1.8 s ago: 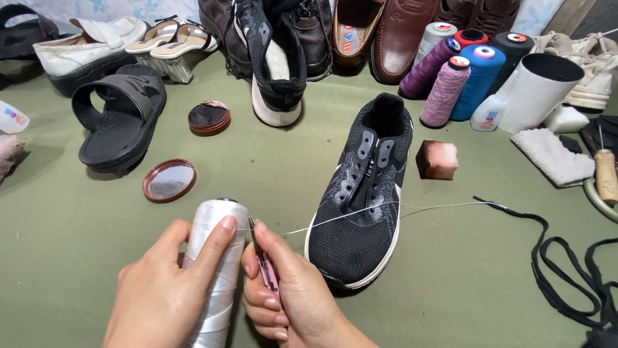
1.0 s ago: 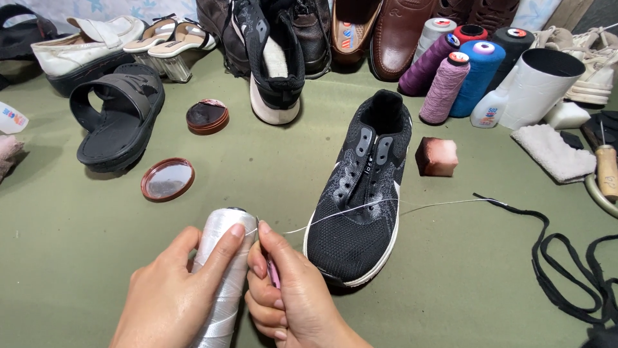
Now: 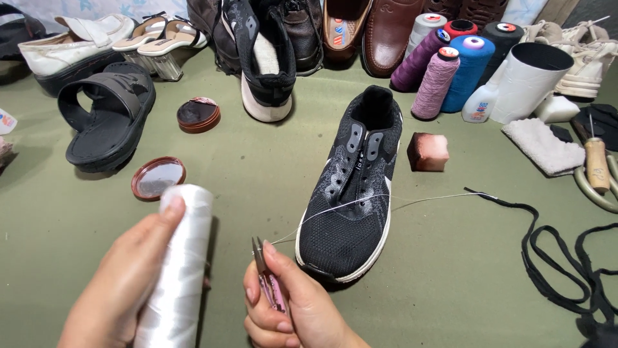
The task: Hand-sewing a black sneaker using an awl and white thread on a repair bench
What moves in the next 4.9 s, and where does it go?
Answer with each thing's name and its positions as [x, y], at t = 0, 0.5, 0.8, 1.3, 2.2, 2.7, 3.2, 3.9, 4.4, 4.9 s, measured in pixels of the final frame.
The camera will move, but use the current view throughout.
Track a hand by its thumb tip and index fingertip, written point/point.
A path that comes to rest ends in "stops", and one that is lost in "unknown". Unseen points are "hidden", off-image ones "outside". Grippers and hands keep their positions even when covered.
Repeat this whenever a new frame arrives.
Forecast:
white thread spool: [178, 269] [70, 132] [94, 126] [97, 131] stops
pink thread snips: [267, 280] [271, 288] [271, 288] [307, 317] [515, 167] [522, 178] stops
length of white thread: [375, 196] [375, 196] [375, 196] [375, 196] [377, 193] [320, 196] [296, 205] [290, 186] [320, 225] [308, 227]
left hand: [177, 197]/[188, 242] [90, 118]/[74, 118] [106, 127]/[81, 107] [261, 190]/[260, 187] [284, 226]/[285, 233] [281, 219]/[281, 224] [242, 192]/[245, 194] [321, 244]/[334, 214] [296, 236]/[304, 249] [282, 185]/[296, 181]
right hand: [269, 245]/[257, 297] [267, 251]/[252, 301] [268, 252]/[251, 303] [299, 264]/[295, 332] [523, 165]/[531, 159] [327, 214]/[318, 184] [308, 243]/[293, 218] [332, 242]/[328, 252] [421, 217]/[401, 209] unknown

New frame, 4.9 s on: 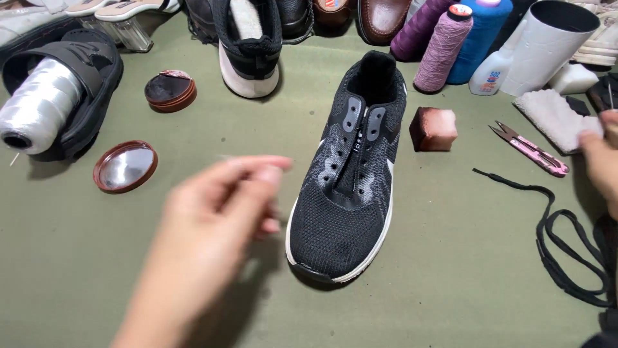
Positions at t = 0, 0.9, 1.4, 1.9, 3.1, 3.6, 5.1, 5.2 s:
black sneaker with white sole: [350, 169] [363, 148] [362, 146] [363, 145] [343, 148] [339, 157] [353, 157] [353, 158]
length of white thread: [286, 220] [272, 216] [340, 118] [348, 106] [288, 82] [184, 154] [277, 257] [277, 256]
wooden-handled awl: hidden hidden hidden hidden [431, 114] [417, 121] [426, 123] [427, 122]
left hand: [258, 167]/[277, 161] [367, 203]/[358, 181] [333, 138]/[347, 140] [338, 145]/[363, 133] [270, 98]/[262, 95] [203, 171]/[197, 160] [339, 148]/[322, 118] [340, 151]/[317, 120]

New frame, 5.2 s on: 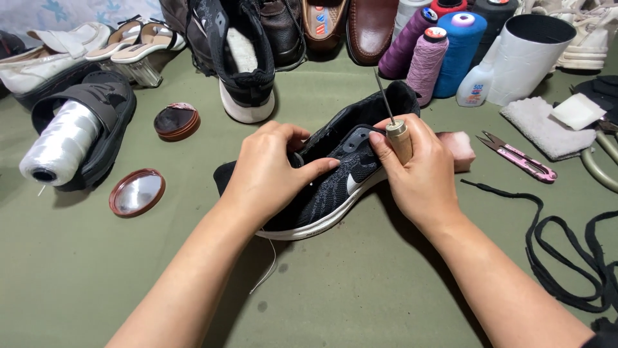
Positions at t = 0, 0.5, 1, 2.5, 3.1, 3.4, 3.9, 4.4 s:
black sneaker with white sole: [338, 171] [341, 165] [344, 162] [340, 164] [340, 162] [340, 165] [334, 168] [336, 152]
length of white thread: [272, 261] [284, 262] [296, 263] [293, 259] [293, 258] [289, 255] [285, 252] [271, 248]
wooden-handled awl: [399, 136] [402, 135] [405, 138] [400, 147] [400, 148] [403, 146] [402, 147] [438, 178]
left hand: [330, 164]/[309, 138] [344, 176]/[324, 143] [366, 194]/[330, 164] [356, 196]/[330, 193] [355, 196]/[329, 193] [341, 204]/[322, 190] [335, 212]/[313, 203] [315, 191]/[307, 192]
right hand: [371, 133]/[379, 129] [374, 132]/[385, 133] [376, 133]/[387, 136] [374, 137]/[377, 134] [374, 137]/[376, 133] [377, 137]/[379, 132] [375, 138]/[375, 133] [396, 175]/[417, 122]

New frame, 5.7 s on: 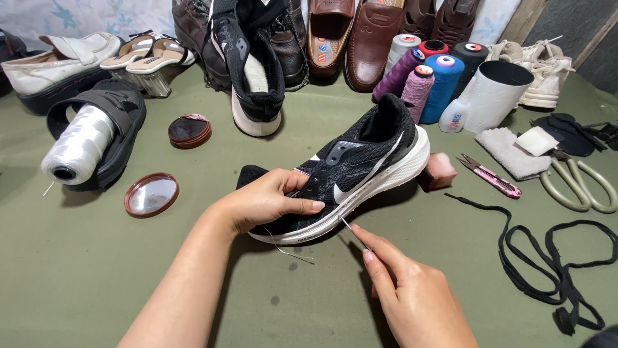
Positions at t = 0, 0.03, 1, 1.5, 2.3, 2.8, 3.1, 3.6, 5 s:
black sneaker with white sole: [348, 174] [348, 174] [349, 176] [346, 181] [342, 179] [342, 178] [340, 182] [333, 184] [333, 184]
length of white thread: [282, 250] [282, 250] [284, 252] [290, 256] [290, 260] [291, 261] [290, 263] [193, 270] [233, 343]
wooden-handled awl: [365, 246] [365, 246] [362, 247] [347, 232] [353, 227] [351, 234] [364, 246] [380, 264] [380, 264]
left hand: [324, 208]/[322, 211] [324, 208]/[323, 211] [326, 212]/[327, 212] [333, 215]/[303, 209] [331, 215]/[307, 212] [331, 217]/[304, 210] [310, 192]/[317, 179] [111, 207]/[115, 169] outside/[213, 332]
right hand: [370, 256]/[353, 233] [370, 256]/[353, 233] [366, 254]/[350, 231] [356, 256]/[349, 225] [355, 232]/[342, 224] [353, 242]/[343, 222] [356, 245]/[355, 226] [391, 240]/[387, 221] [296, 269]/[297, 264]

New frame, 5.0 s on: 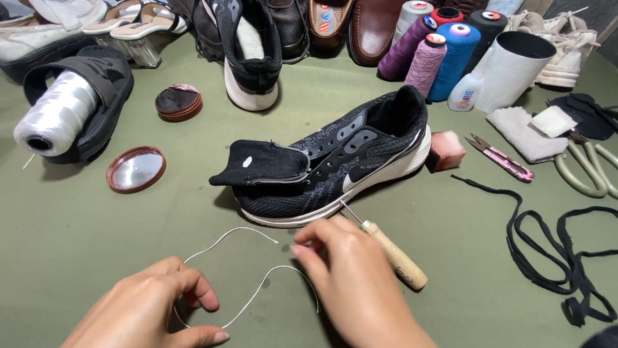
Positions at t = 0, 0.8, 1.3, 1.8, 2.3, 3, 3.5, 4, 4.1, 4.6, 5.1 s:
length of white thread: [227, 325] [240, 299] [236, 303] [246, 294] [241, 284] [208, 278] [209, 279] [209, 277] [209, 277] [206, 285] [203, 285]
left hand: [225, 335]/[206, 313] [183, 326]/[174, 333] [176, 329]/[172, 330] [185, 326]/[176, 333] [157, 295]/[153, 296] [96, 239]/[97, 227] [101, 234]/[99, 229] [102, 236]/[100, 230] [102, 236]/[98, 230] [98, 234]/[95, 226] [94, 231]/[94, 223]
right hand: [294, 250]/[296, 245] [313, 294]/[323, 300] [309, 309]/[316, 296] [308, 294]/[323, 299] [330, 270]/[344, 261] [313, 297]/[320, 273] [312, 305]/[305, 278] [311, 304]/[293, 272] [310, 305]/[292, 272] [310, 318]/[288, 276] [307, 323]/[287, 281]

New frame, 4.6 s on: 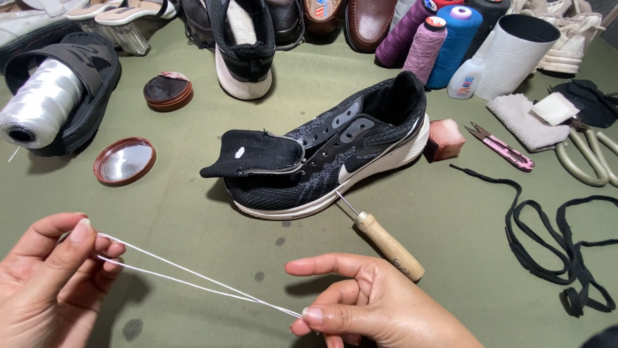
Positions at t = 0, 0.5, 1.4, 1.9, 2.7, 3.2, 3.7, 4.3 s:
length of white thread: [201, 281] [198, 282] [152, 271] [155, 280] [286, 290] [305, 275] [322, 264] [174, 121]
wooden-handled awl: [382, 240] [382, 240] [382, 240] [382, 240] [382, 240] [382, 240] [382, 240] [372, 227]
left hand: [88, 230]/[85, 222] [84, 227]/[84, 218] [75, 224]/[51, 192] [98, 226]/[53, 171] [231, 287]/[167, 168] [328, 322]/[305, 200] [322, 293]/[321, 269] [157, 149]/[167, 121]

